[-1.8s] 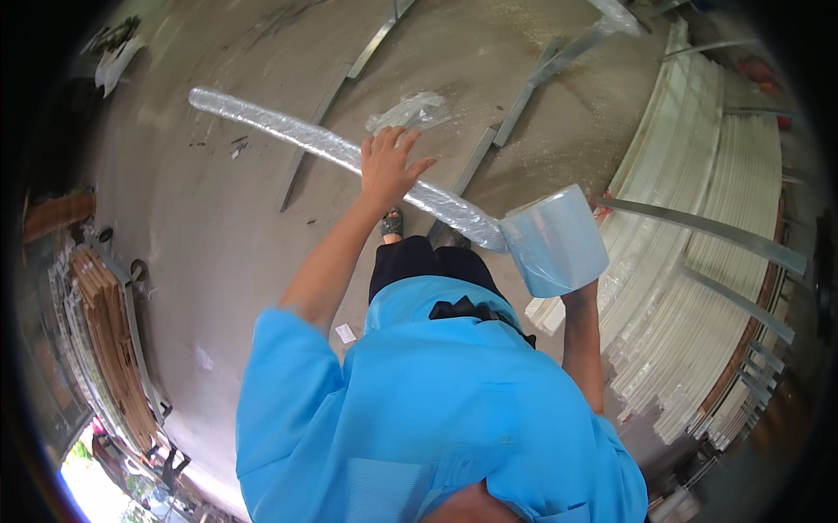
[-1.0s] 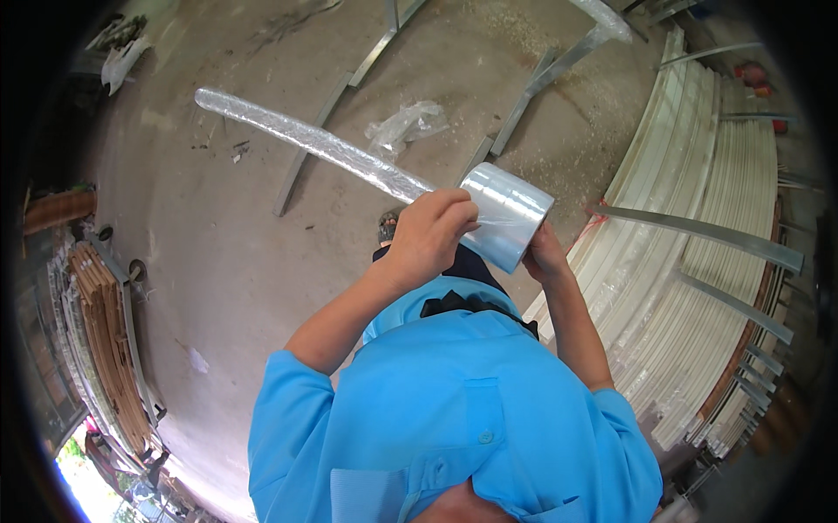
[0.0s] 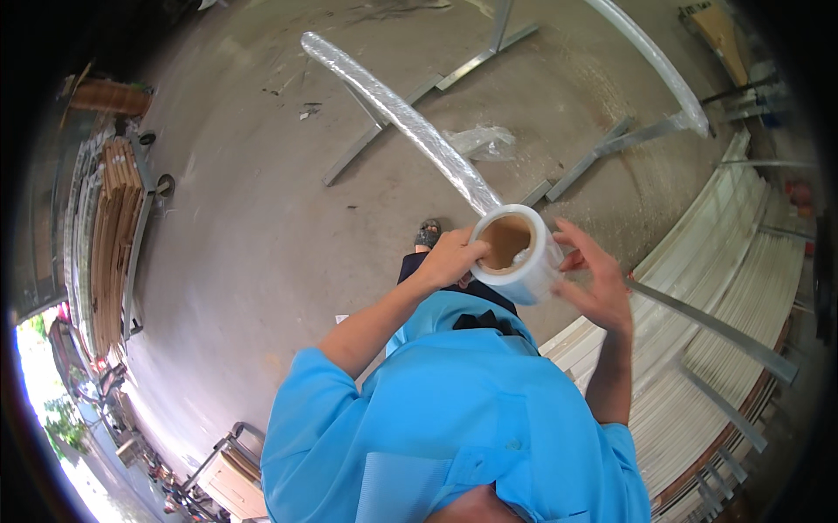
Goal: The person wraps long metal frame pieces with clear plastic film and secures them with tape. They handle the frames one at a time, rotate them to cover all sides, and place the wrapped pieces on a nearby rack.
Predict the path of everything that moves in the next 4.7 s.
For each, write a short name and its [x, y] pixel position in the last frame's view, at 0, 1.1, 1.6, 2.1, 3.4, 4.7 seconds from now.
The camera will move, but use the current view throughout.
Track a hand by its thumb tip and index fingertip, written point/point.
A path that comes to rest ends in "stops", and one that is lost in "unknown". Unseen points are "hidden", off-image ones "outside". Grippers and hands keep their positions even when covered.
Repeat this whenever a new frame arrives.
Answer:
roll of clear stretch film: [516, 254] [489, 113] [491, 130] [469, 172] [401, 175] [415, 205]
left hand: [488, 243]/[483, 250] [423, 157]/[427, 160] [435, 162]/[424, 154] [435, 172]/[436, 159] [409, 128]/[424, 148] [412, 177]/[425, 191]
right hand: [553, 283]/[560, 229] [508, 107]/[506, 96] [494, 130]/[492, 130] [454, 181]/[452, 183] [438, 187]/[411, 157] [461, 205]/[430, 178]

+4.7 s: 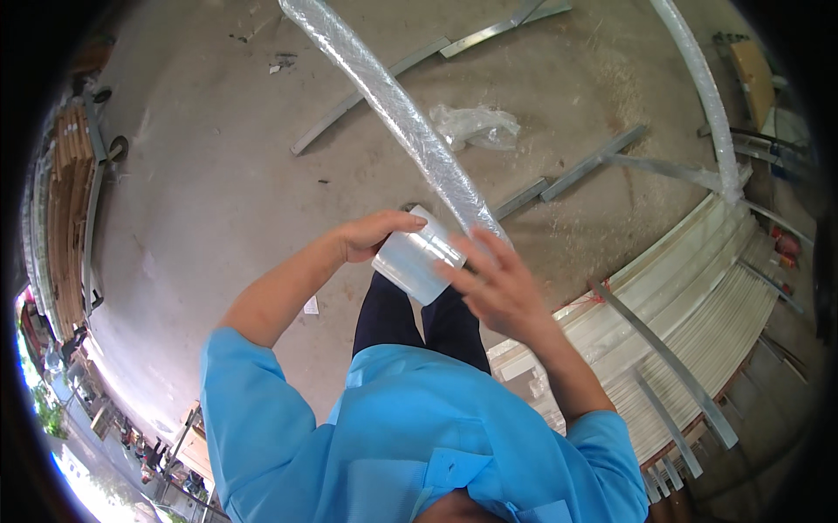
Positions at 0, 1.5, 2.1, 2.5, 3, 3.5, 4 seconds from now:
roll of clear stretch film: [419, 255] [458, 255] [450, 292] [493, 278] [500, 225] [464, 315] [499, 311]
left hand: [421, 224]/[431, 230] [461, 238]/[459, 207] [462, 271]/[454, 274] [449, 185]/[459, 211] [475, 251]/[483, 224] [452, 292]/[458, 300] [467, 267]/[461, 271]
right hand: [480, 278]/[454, 253] [536, 250]/[535, 242] [473, 307]/[468, 288] [510, 281]/[530, 259] [507, 255]/[498, 259] [494, 333]/[476, 325] [517, 309]/[539, 291]

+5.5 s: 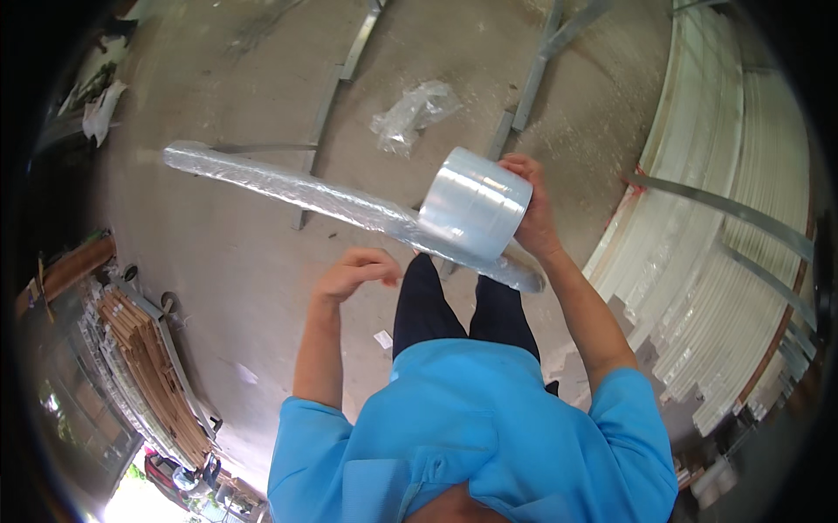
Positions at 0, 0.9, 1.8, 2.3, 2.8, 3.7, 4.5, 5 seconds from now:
roll of clear stretch film: [475, 205] [470, 293] [507, 237] [477, 205] [483, 241] [493, 333] [504, 209] [443, 216]
left hand: [389, 270]/[398, 266] [451, 273]/[472, 274] [436, 249]/[446, 249] [466, 249]/[463, 220] [419, 256]/[415, 230] [460, 280]/[486, 309] [512, 199]/[495, 195] [439, 263]/[420, 228]
right hand: [492, 198]/[506, 164] [538, 301]/[516, 284] [525, 233]/[533, 207] [493, 213]/[482, 223] [425, 253]/[426, 198] [517, 325]/[507, 315] [511, 208]/[513, 192] [456, 204]/[466, 211]

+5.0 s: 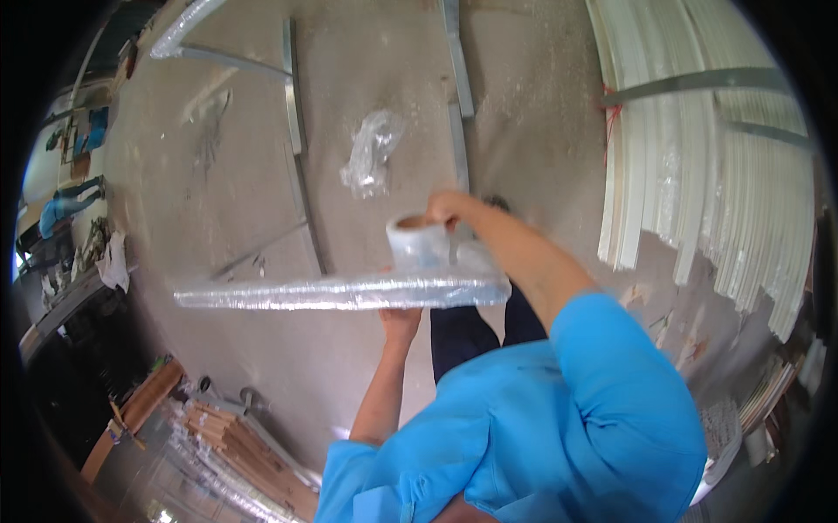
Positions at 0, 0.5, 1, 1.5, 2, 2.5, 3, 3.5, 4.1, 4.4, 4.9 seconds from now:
roll of clear stretch film: [419, 245] [454, 311] [487, 310] [513, 292] [520, 295] [492, 240] [455, 209] [431, 237] [424, 281] [429, 280] [470, 295]
left hand: [428, 293]/[395, 269] [450, 325]/[426, 283] [488, 334]/[458, 299] [512, 310]/[493, 283] [491, 310]/[514, 312] [434, 324]/[490, 326] [468, 268]/[440, 249] [453, 271]/[443, 264] [442, 269]/[426, 270] [451, 265]/[419, 261] [484, 278]/[452, 288]
right hand: [425, 227]/[439, 229] [430, 230]/[430, 217] [529, 281]/[523, 275] [523, 257]/[507, 260] [555, 279]/[530, 289] [501, 217]/[477, 196] [459, 210]/[462, 217] [450, 218]/[452, 226] [474, 291]/[432, 254] [479, 282]/[431, 257] [479, 287]/[434, 259]

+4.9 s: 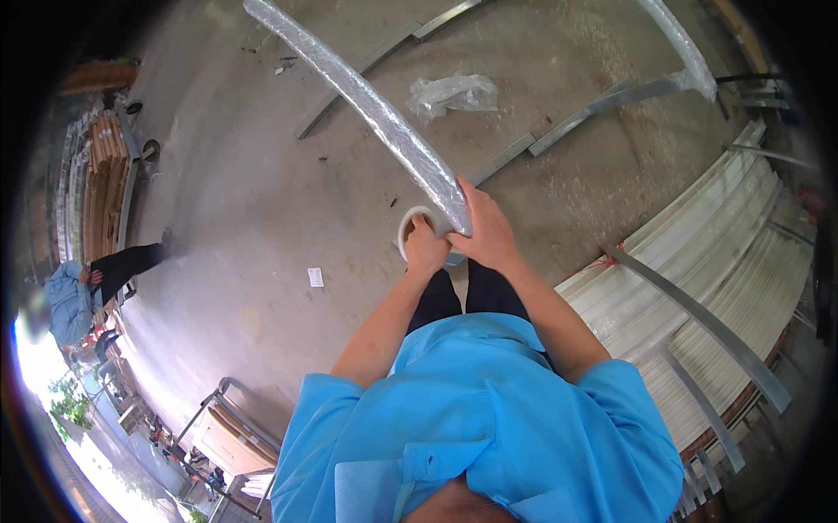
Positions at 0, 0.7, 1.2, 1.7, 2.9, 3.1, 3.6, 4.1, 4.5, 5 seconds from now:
roll of clear stretch film: [428, 235] [469, 260] [493, 263] [503, 212] [641, 153] [617, 203] [587, 188] [489, 210] [482, 241] [515, 284]
left hand: [450, 235]/[421, 218] [456, 241]/[459, 246] [490, 269]/[498, 234] [479, 245]/[483, 233] [477, 178]/[452, 144] [505, 279]/[515, 252] [402, 107]/[394, 84] outside [388, 128]/[391, 85] [462, 208]/[495, 205]
right hand: [457, 232]/[463, 180] [489, 238]/[484, 230] [478, 236]/[468, 238] [482, 208]/[472, 207] [648, 130]/[641, 127] [633, 181]/[627, 179] [607, 169]/[601, 167] [530, 198]/[526, 200] [527, 248]/[531, 242] [550, 296]/[552, 287]

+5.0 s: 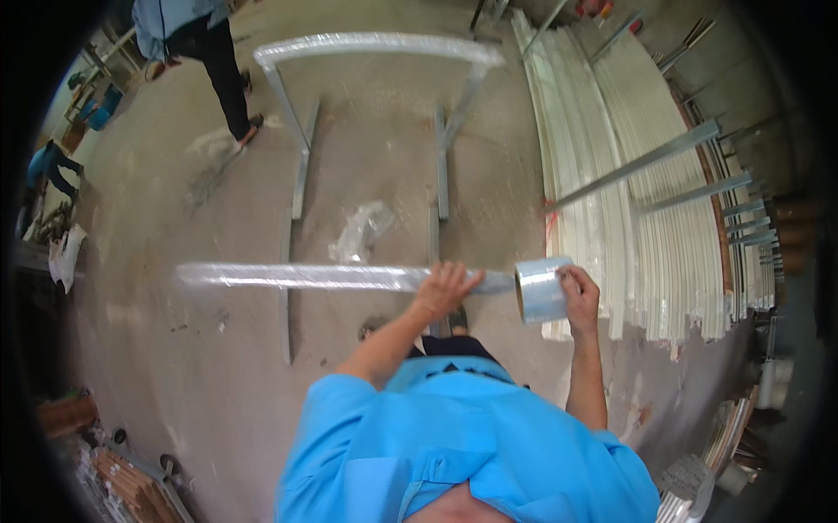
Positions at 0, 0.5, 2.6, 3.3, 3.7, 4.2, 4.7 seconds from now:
roll of clear stretch film: [545, 289] [565, 297] [527, 291] [488, 273] [468, 273] [447, 273] [447, 273]
left hand: [464, 293]/[480, 270] [485, 313]/[494, 277] [429, 282]/[422, 286] [436, 285]/[430, 288] [444, 286]/[431, 291] [449, 284]/[433, 290] [448, 290]/[438, 286]
right hand: [565, 272]/[560, 268] [576, 284]/[571, 280] [533, 302]/[532, 292] [493, 273]/[490, 274] [473, 274]/[472, 276] [470, 285]/[470, 281] [483, 275]/[485, 276]

